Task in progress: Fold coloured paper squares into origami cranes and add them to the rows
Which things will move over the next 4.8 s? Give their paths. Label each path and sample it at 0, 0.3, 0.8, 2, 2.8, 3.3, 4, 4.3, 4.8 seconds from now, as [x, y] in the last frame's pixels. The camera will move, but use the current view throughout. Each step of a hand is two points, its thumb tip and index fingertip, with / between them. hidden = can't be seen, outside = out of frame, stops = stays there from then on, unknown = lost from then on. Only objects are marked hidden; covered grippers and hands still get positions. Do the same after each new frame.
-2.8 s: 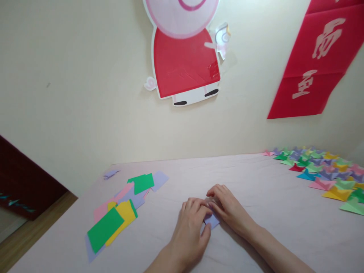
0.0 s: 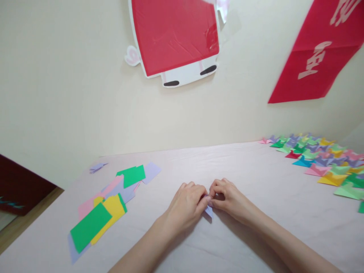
left hand: [210, 199]/[206, 204] [207, 199]/[206, 202] [221, 254]/[209, 217] [223, 251]/[213, 219] [223, 250]/[214, 221] [223, 251]/[215, 220] [222, 252]/[212, 220] stops
right hand: [208, 200]/[211, 204] [208, 201]/[211, 203] [209, 205]/[212, 207] [210, 203]/[215, 208] [206, 199]/[208, 206] [208, 187]/[211, 195] [208, 203]/[206, 206] [209, 204]/[203, 210] [208, 204]/[202, 204]

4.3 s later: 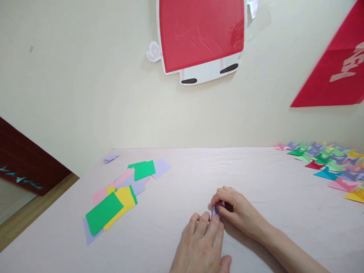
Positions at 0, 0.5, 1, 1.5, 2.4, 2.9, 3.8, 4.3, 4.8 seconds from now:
left hand: [231, 256]/[221, 222] [229, 257]/[219, 220] [230, 257]/[217, 218] [233, 254]/[218, 214] [235, 252]/[221, 213] [240, 250]/[223, 209] [217, 253]/[205, 217] [234, 245]/[218, 212] [218, 225]/[215, 204]
right hand: [219, 206]/[213, 211] [218, 205]/[211, 205] [220, 200]/[213, 198] [216, 197]/[222, 206] [218, 193]/[222, 200] [223, 194]/[223, 188] [221, 192]/[219, 178] [225, 188]/[217, 177] [232, 210]/[220, 211]

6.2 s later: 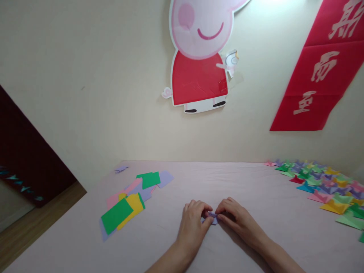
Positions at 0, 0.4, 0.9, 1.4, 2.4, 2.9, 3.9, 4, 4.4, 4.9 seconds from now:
lilac origami paper crane: [211, 218] [214, 216] [209, 204] [205, 197] [208, 201] stops
left hand: [210, 216]/[213, 214] [209, 213]/[210, 218] [203, 205]/[205, 209] [204, 203]/[206, 200] [207, 201]/[207, 206] [207, 201]/[206, 206] [205, 200]/[205, 204] stops
right hand: [218, 213]/[217, 218] [219, 209]/[221, 217] [227, 197]/[227, 203] [209, 198]/[208, 201] [211, 198]/[211, 203] [210, 198]/[211, 203] [208, 201]/[210, 207] stops

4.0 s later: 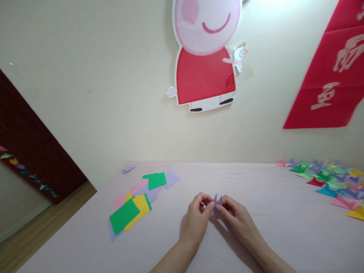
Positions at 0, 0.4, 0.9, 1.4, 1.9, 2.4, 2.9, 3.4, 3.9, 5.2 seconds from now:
left hand: [213, 203]/[213, 205] [213, 202]/[212, 206] [214, 202]/[213, 205] [214, 205]/[214, 212] [215, 205]/[214, 214] [215, 203]/[215, 208] [219, 205]/[216, 214] [219, 205]/[217, 212] [218, 209]/[217, 205] [212, 203]/[212, 209]
right hand: [215, 204]/[219, 213] [216, 205]/[219, 213] [216, 204]/[221, 212] [217, 202]/[221, 210] [217, 202]/[225, 212] [219, 200]/[217, 204] [219, 202]/[220, 205] [220, 200]/[220, 200] [220, 199]/[223, 203] [218, 204]/[215, 207]

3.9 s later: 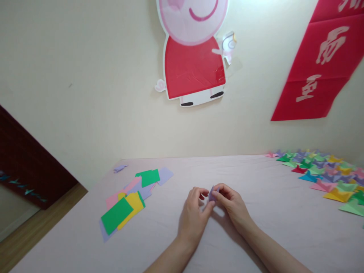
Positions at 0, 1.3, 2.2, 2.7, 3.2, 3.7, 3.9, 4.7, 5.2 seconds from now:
left hand: [210, 201]/[209, 198] [205, 196]/[204, 202] [209, 194]/[208, 199] [209, 195]/[208, 198] [208, 196]/[209, 198] [213, 201]/[213, 202] [210, 196]/[208, 202] [203, 187]/[200, 198] [204, 188]/[201, 199]
right hand: [212, 192]/[215, 195] [210, 197]/[207, 199] [212, 196]/[209, 199] [211, 197]/[209, 199] [211, 194]/[211, 197] [210, 193]/[214, 199] [211, 191]/[210, 191] [211, 198]/[207, 196] [210, 196]/[207, 196]

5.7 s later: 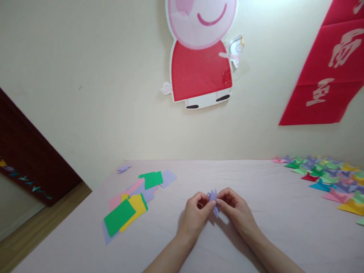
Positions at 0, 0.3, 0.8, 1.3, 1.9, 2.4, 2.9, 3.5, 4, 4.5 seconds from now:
left hand: [215, 202]/[211, 206] [214, 201]/[209, 206] [212, 201]/[209, 201] [212, 202]/[201, 196] [217, 209]/[213, 217] [219, 210]/[215, 220] [217, 205]/[213, 217] [219, 207]/[213, 217] [212, 199]/[211, 209] [212, 212]/[213, 213]
right hand: [216, 198]/[220, 201] [216, 198]/[218, 194] [215, 199]/[217, 202] [214, 199]/[217, 192] [215, 200]/[217, 207] [216, 198]/[215, 204] [217, 196]/[219, 204] [219, 195]/[225, 207] [217, 202]/[219, 208] [217, 203]/[217, 208]

